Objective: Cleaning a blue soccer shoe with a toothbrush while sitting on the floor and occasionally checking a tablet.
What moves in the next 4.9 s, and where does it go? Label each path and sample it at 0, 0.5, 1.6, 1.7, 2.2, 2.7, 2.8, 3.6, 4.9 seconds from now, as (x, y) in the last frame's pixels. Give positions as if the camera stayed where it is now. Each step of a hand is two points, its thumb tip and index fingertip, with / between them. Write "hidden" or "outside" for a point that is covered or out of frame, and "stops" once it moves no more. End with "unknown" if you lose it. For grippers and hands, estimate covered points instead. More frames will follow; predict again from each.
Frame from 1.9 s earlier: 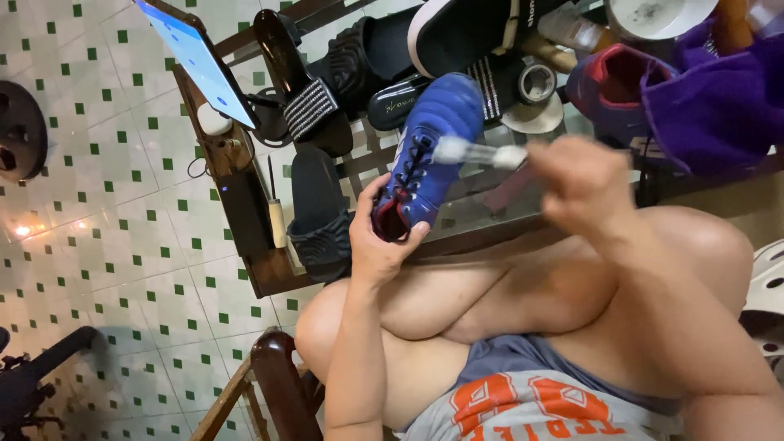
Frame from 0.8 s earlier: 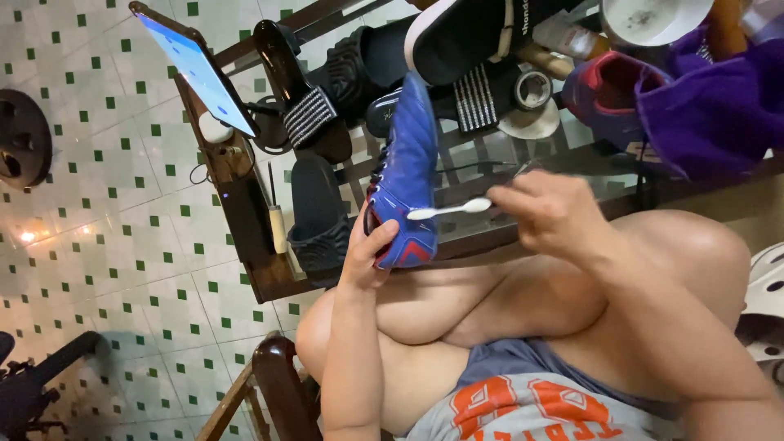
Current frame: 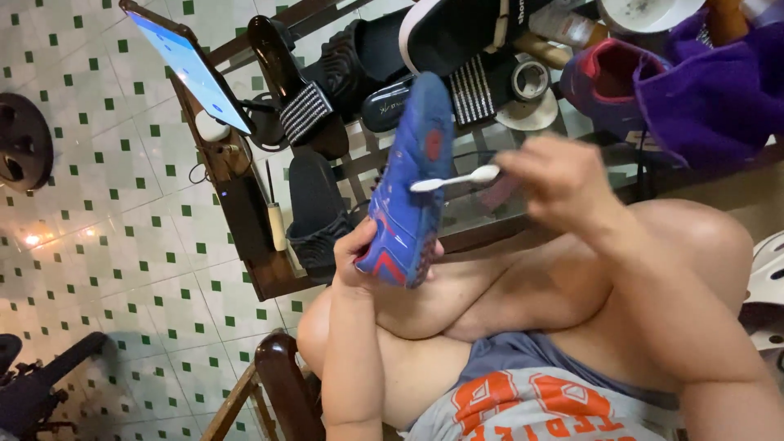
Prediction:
blue soccer shoe with red trim: (410, 184) (428, 201) (419, 185) (419, 182) (415, 180) (410, 181) (409, 183) (400, 199) (407, 215)
white and blue toothbrush: (472, 178) (559, 46) (658, 37) (658, 33) (663, 31) (646, 38) (664, 23) (669, 27) (463, 193)
left hand: (372, 228)/(421, 193) (386, 243)/(436, 219) (383, 251)/(426, 199) (385, 245)/(425, 201) (393, 248)/(428, 202) (383, 247)/(422, 198) (391, 251)/(419, 199) (361, 222)/(415, 192) (371, 223)/(409, 191)
right hand: (538, 168)/(503, 162) (598, 96)/(581, 72) (683, 56)/(690, 61) (685, 54)/(687, 67) (691, 56)/(692, 73) (672, 65)/(675, 64) (688, 53)/(690, 72) (695, 66)/(688, 59) (509, 195)/(499, 199)

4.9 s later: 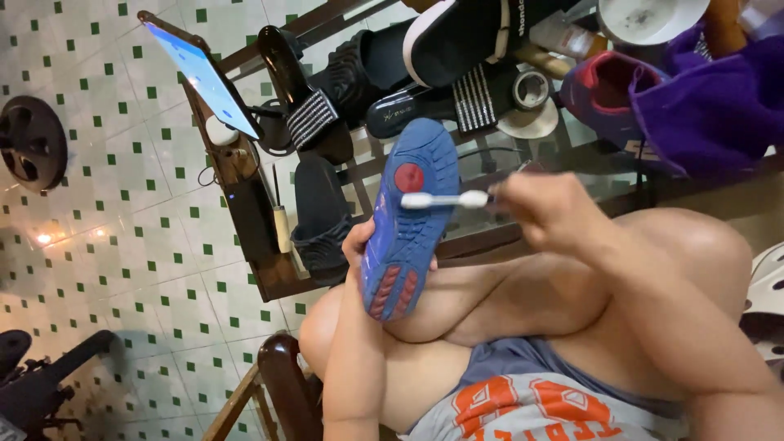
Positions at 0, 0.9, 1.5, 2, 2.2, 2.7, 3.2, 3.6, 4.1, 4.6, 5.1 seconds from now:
blue soccer shoe with red trim: (409, 220) (403, 224) (399, 228) (410, 206) (427, 208) (453, 210) (449, 219) (449, 219) (449, 219) (449, 219) (435, 209)
white and blue toothbrush: (463, 200) (470, 211) (475, 214) (501, 148) (505, 152) (512, 142) (518, 129) (520, 127) (521, 126) (517, 118) (506, 140)
left hand: (374, 227)/(411, 196) (362, 229)/(417, 201) (362, 230)/(415, 201) (401, 227)/(399, 174) (431, 233)/(415, 180) (466, 263)/(442, 202) (263, 113)/(172, 86) (257, 107)/(187, 83) (259, 114)/(176, 87) (450, 228)/(411, 182) (452, 218)/(422, 166)
right hand: (509, 202)/(499, 206) (500, 195)/(509, 197) (542, 202)/(507, 193) (554, 141)/(538, 138) (556, 147)/(541, 143) (561, 139)/(552, 136) (569, 133)/(556, 122) (572, 132)/(559, 122) (571, 131)/(561, 122) (567, 123)/(555, 112) (551, 142)/(548, 136)

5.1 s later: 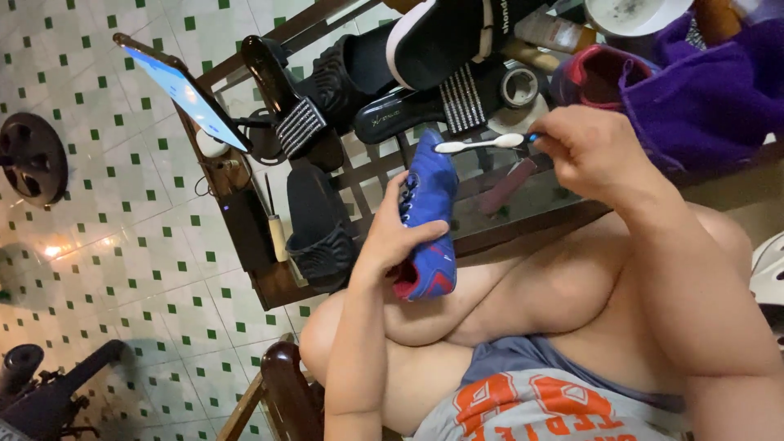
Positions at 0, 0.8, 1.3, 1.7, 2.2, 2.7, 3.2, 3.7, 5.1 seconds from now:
blue soccer shoe with red trim: (428, 216) (425, 225) stops
white and blue toothbrush: (497, 142) (496, 142) (489, 131) (468, 175) (491, 127) (474, 148) (465, 178) (483, 132) (476, 135)
left hand: (444, 225)/(413, 173) (434, 248)/(433, 176) (406, 258)/(436, 196) (414, 250)/(442, 195) (415, 267)/(445, 197) (422, 263)/(440, 191) (425, 274)/(437, 183) (420, 275)/(438, 184) (412, 278)/(431, 185)
right hand: (544, 141)/(540, 136) (544, 146)/(522, 148) (528, 148)/(512, 142) (521, 179)/(493, 178) (529, 147)/(517, 149) (512, 170)/(496, 165) (499, 187)/(488, 183) (513, 153)/(515, 163) (506, 156)/(505, 161)

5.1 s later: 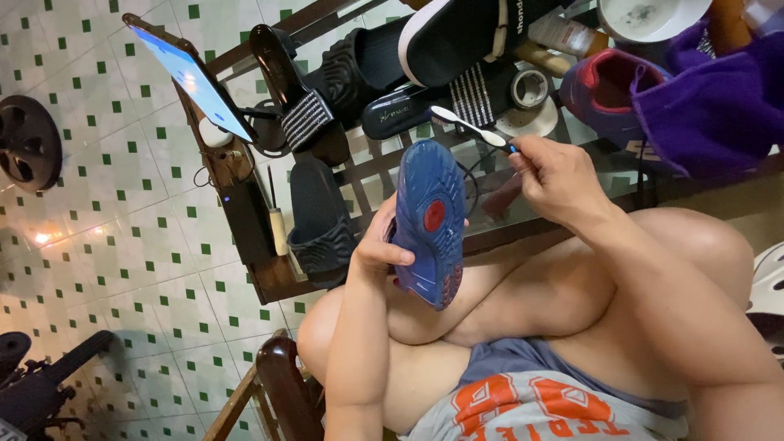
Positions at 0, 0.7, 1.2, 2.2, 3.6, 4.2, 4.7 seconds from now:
white and blue toothbrush: (485, 134) (482, 137) (529, 91) (518, 97) (502, 115) (496, 119) (495, 123)
left hand: (418, 274)/(440, 181) (423, 278)/(443, 181) (438, 252)/(415, 183) (256, 117)/(178, 82) (413, 198)/(412, 186) (400, 192)/(396, 187) (393, 202)/(401, 204)
right hand: (514, 155)/(513, 161) (514, 157)/(512, 165) (554, 122)/(541, 129) (541, 124)/(535, 130) (531, 137)/(523, 149) (525, 141)/(519, 151) (521, 144)/(516, 149)

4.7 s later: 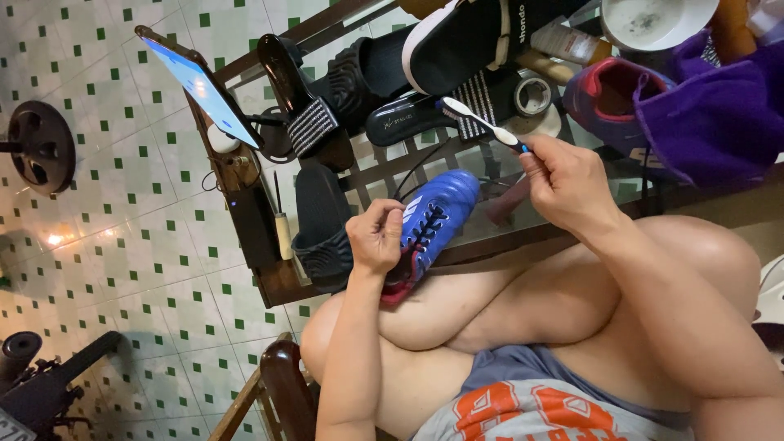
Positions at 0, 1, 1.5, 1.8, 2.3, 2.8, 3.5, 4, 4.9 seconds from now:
left hand: (396, 209)/(404, 211) (356, 207)/(362, 217) (336, 202)/(370, 212) (231, 192)/(238, 180) (273, 138)/(213, 126) (267, 135)/(217, 127) (268, 134)/(223, 129) (269, 134)/(222, 129) (287, 209)/(266, 208)

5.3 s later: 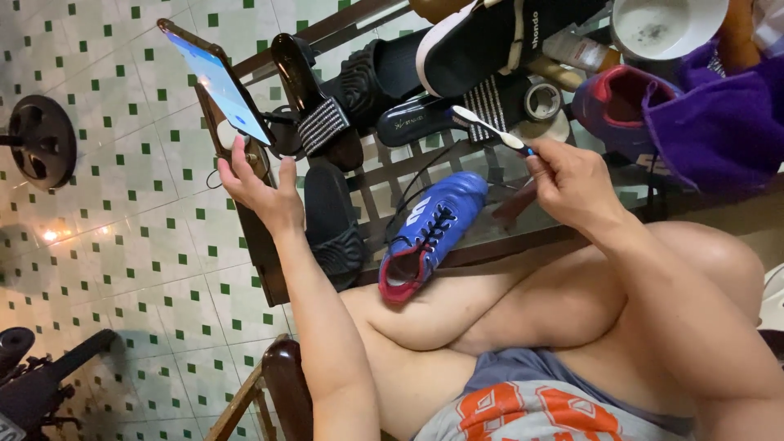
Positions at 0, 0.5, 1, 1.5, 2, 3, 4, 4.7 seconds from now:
blue soccer shoe with red trim: (432, 234) (432, 234) (432, 234) (440, 225) (433, 218) stops
white and blue toothbrush: (505, 136) (504, 135) (502, 135) (500, 138) (487, 182) (484, 179) (511, 136) (511, 136)
left hand: (291, 159)/(241, 141) (280, 176)/(241, 163) (247, 199)/(244, 186) (463, 257)/(433, 197) (455, 236)/(412, 190) (442, 228)/(403, 181) (443, 226)/(402, 178) (450, 231)/(411, 182)
right hand: (529, 155)/(528, 159) (530, 153)/(528, 157) (528, 154)/(526, 160) (527, 158)/(527, 156) (520, 177)/(520, 177) (535, 180)/(530, 188) (546, 153)/(555, 162) (556, 156)/(560, 165)

